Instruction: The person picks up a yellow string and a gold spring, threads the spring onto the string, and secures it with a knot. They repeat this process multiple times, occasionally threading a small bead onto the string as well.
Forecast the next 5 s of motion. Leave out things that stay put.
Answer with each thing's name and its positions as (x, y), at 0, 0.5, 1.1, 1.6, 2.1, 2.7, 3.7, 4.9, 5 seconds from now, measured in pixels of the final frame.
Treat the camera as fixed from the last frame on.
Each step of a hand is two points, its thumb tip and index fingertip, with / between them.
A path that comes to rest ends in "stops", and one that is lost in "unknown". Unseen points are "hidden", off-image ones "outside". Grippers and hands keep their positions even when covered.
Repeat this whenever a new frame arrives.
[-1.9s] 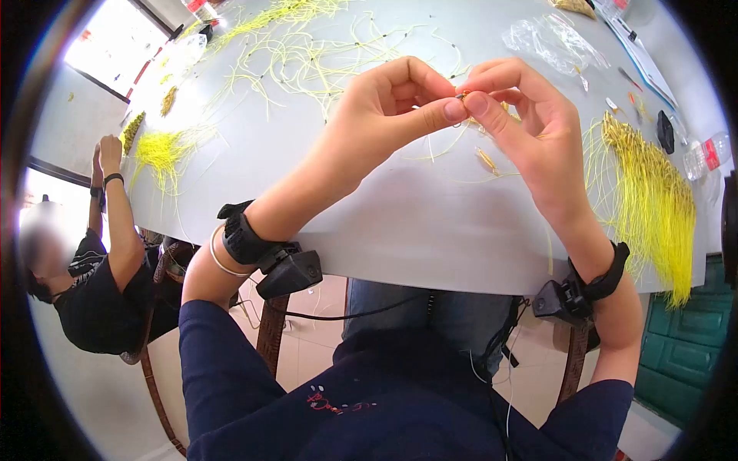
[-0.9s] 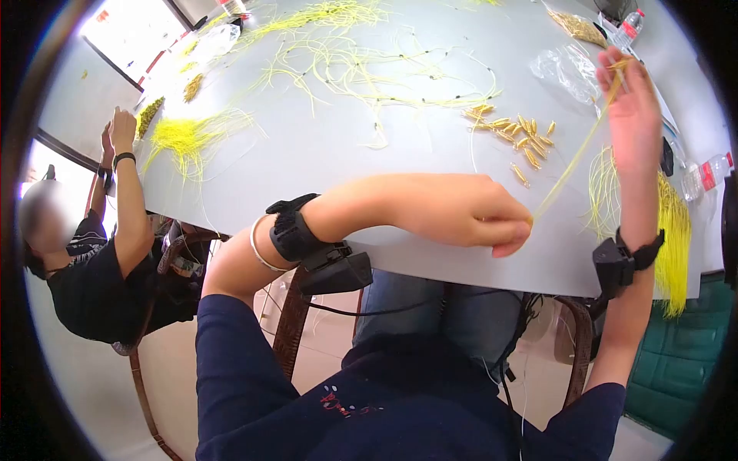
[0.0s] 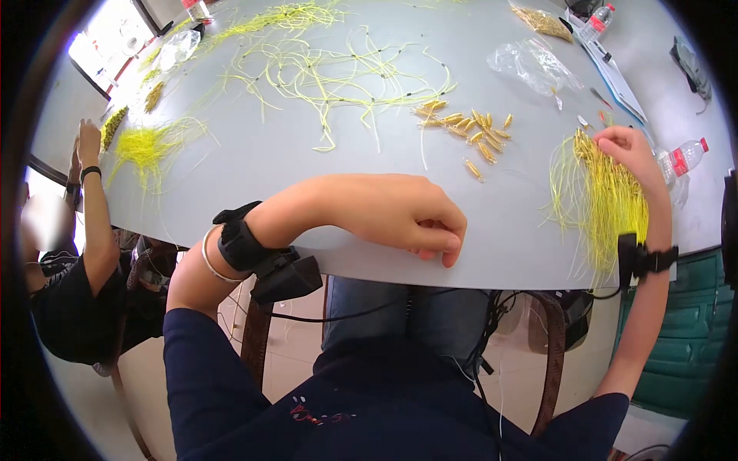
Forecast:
gold spring: (507, 121) (507, 121) (513, 115) (460, 105) (399, 99) hidden hidden hidden hidden
yellow string with black bead: (422, 136) (422, 136) (422, 136) (422, 136) (422, 136) (433, 130) (423, 119) (433, 74) (432, 75)
left hand: (456, 247)/(442, 258) (451, 243)/(439, 256) (457, 220)/(447, 239) (454, 122)/(444, 123) (397, 99)/(387, 100) (406, 113)/(394, 112) (400, 115)/(398, 112) (413, 77)/(411, 80) (413, 77)/(411, 82)
right hand: (602, 147)/(600, 145) (507, 113)/(510, 112) (499, 129)/(508, 127) (451, 105)/(445, 104) (441, 130)/(434, 129) (452, 121)/(442, 109) (445, 126)/(438, 127) (468, 95)/(450, 83) (468, 94)/(450, 84)

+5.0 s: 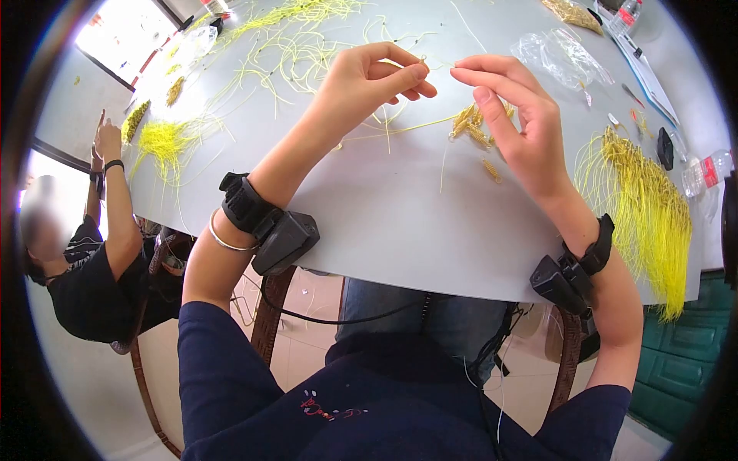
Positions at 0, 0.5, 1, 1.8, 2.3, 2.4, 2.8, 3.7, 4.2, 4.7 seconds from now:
gold spring: hidden hidden (429, 74) (449, 105) (450, 124) (443, 132) (451, 125) (457, 117) (458, 121) (434, 114)
yellow string with black bead: (441, 67) (445, 67) (446, 67) (450, 167) (452, 168) (476, 177) (471, 179) (473, 173) (463, 90) (449, 96)
left hand: (423, 70)/(423, 75) (418, 65)/(426, 73) (426, 73)/(432, 80) (448, 115)/(442, 112) (443, 99)/(435, 97) (444, 102)/(435, 103) (443, 101)/(435, 101) (447, 105)/(440, 100) (462, 106)/(471, 79) (446, 95)/(448, 69)
right hand: (482, 88)/(462, 77) (485, 85)/(467, 78) (480, 89)/(464, 80) (463, 107)/(461, 97) (456, 111)/(455, 111) (453, 113)/(455, 117) (455, 108)/(456, 112) (461, 100)/(462, 103) (468, 86)/(463, 87) (467, 100)/(471, 97)

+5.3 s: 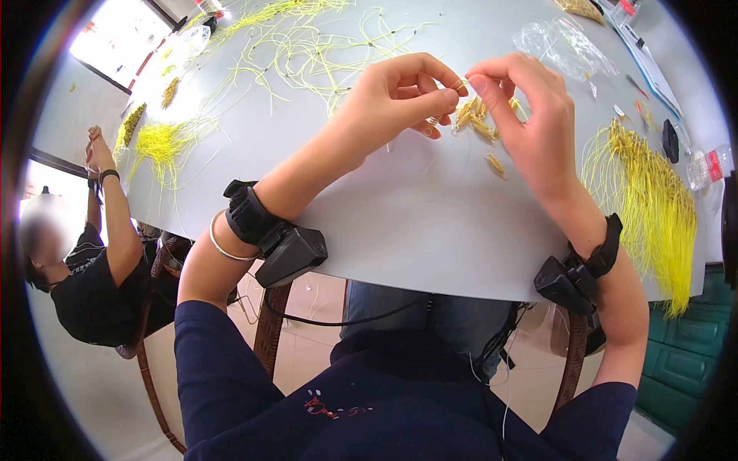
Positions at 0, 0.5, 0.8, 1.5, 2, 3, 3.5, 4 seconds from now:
gold spring: (434, 119) (412, 106) (425, 122) (423, 108) (435, 145) hidden hidden hidden
yellow string with black bead: (461, 84) (460, 81) (435, 108) (484, 69) (492, 83) (460, 103) (525, 103) (520, 87)
left hand: (459, 101)/(459, 94) (431, 83)/(432, 83) (448, 102)/(435, 100) (443, 73)/(442, 65) (479, 129)/(478, 123) (455, 109)/(446, 111) (475, 177)/(482, 142) (489, 149)/(466, 164)
right hand: (476, 79)/(484, 85) (491, 82)/(493, 80) (456, 106)/(453, 94) (579, 43)/(538, 35) (551, 43)/(530, 39) (478, 98)/(468, 101) (571, 33)/(568, 34) (547, 46)/(532, 60)

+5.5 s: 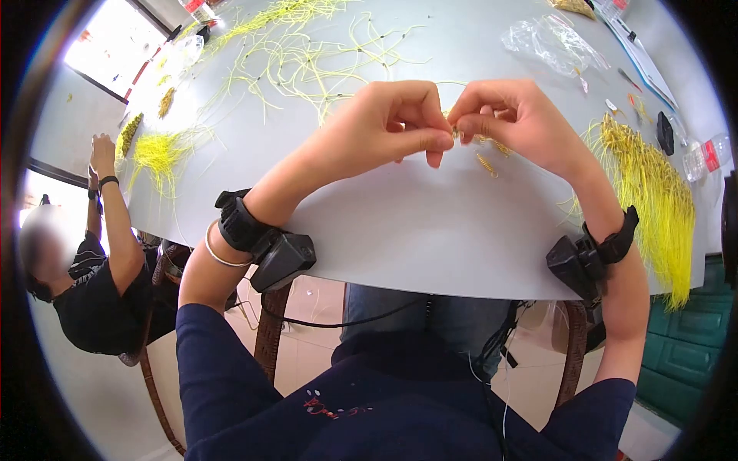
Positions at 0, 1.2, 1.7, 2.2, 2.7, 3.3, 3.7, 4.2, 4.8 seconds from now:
gold spring: (452, 129) (470, 122) (397, 48) (390, 47) (416, 66) (439, 97) (435, 110) (435, 114) (435, 120)
yellow string with black bead: (452, 120) (440, 170) (416, 62) (416, 58) (429, 63) (444, 89) (458, 151) (441, 108) (438, 106)
left hand: (448, 137)/(434, 133) (461, 123)/(464, 127) (403, 51)/(399, 58) (395, 47)/(391, 56) (426, 75)/(413, 78) (447, 110)/(431, 99) (436, 90)/(429, 106) (432, 88)/(428, 94) (422, 91)/(409, 91)
right hand: (461, 121)/(457, 120) (453, 110)/(435, 93) (475, 85)/(447, 74) (481, 79)/(450, 68) (462, 82)/(446, 71) (447, 96)/(449, 95) (446, 101)/(454, 98) (451, 103)/(455, 101) (450, 111)/(450, 108)

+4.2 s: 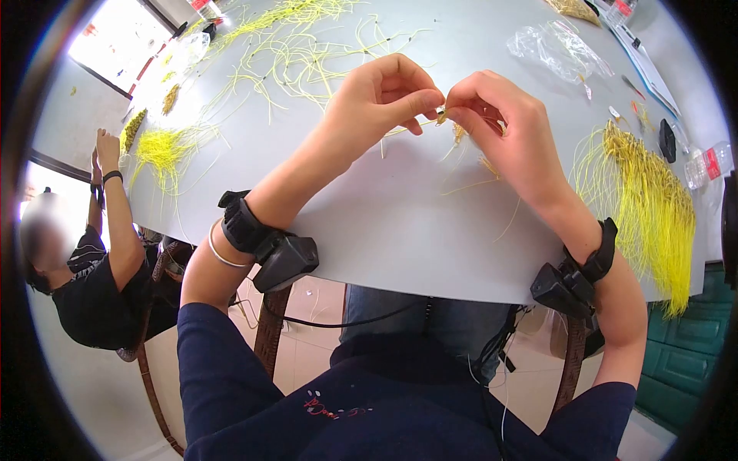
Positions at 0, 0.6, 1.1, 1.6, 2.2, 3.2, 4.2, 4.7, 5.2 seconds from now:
gold spring: (441, 119) (440, 125) (436, 128) (440, 122) (437, 122) (439, 107) (456, 95) (440, 109) (441, 133)
yellow string with black bead: (447, 113) (444, 111) (455, 168) (441, 108) (436, 101) (452, 96) (436, 71) (448, 88) (475, 89)
left hand: (439, 93)/(435, 99) (428, 95)/(416, 95) (445, 118)/(436, 121) (432, 83)/(430, 102) (419, 66)/(433, 91) (438, 97)/(432, 97) (436, 75)/(438, 42) (447, 94)/(437, 37) (462, 122)/(468, 100)
right hand: (457, 109)/(461, 106) (455, 116)/(456, 113) (452, 112)/(455, 109) (458, 110)/(462, 108) (451, 112)/(454, 108) (464, 92)/(461, 86) (461, 97)/(460, 85) (466, 101)/(469, 92) (495, 79)/(498, 63)

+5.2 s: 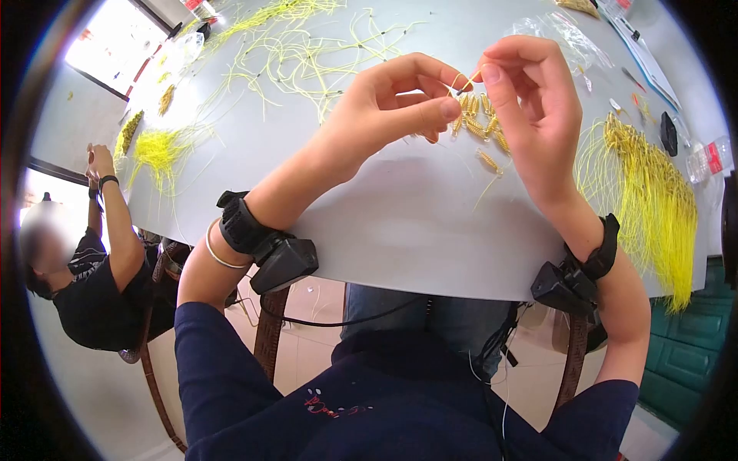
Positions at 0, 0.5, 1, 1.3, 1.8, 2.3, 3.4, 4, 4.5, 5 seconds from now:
gold spring: (436, 127) (403, 116) (404, 109) (418, 139) (406, 126) (408, 131) hidden hidden (443, 91) (436, 75)
yellow string with black bead: (470, 81) (439, 106) (471, 67) (468, 78) (425, 100) (477, 91) (523, 108) (452, 87) (491, 100) (489, 127)
left hand: (457, 115)/(464, 92) (431, 82)/(435, 88) (428, 72)/(444, 51) (457, 116)/(468, 97) (430, 101)/(423, 106) (444, 101)/(417, 98) (488, 150)/(463, 180) (448, 99)/(443, 67) (446, 105)/(441, 94) (443, 86)/(435, 78)
right hand: (491, 70)/(494, 53) (464, 83)/(451, 78) (532, 50)/(503, 50) (529, 42)/(498, 27) (452, 102)/(436, 99) (536, 64)/(524, 71) (618, 7)/(605, 21) (467, 89)/(454, 68) (479, 88)/(481, 87) (471, 90)/(476, 92)

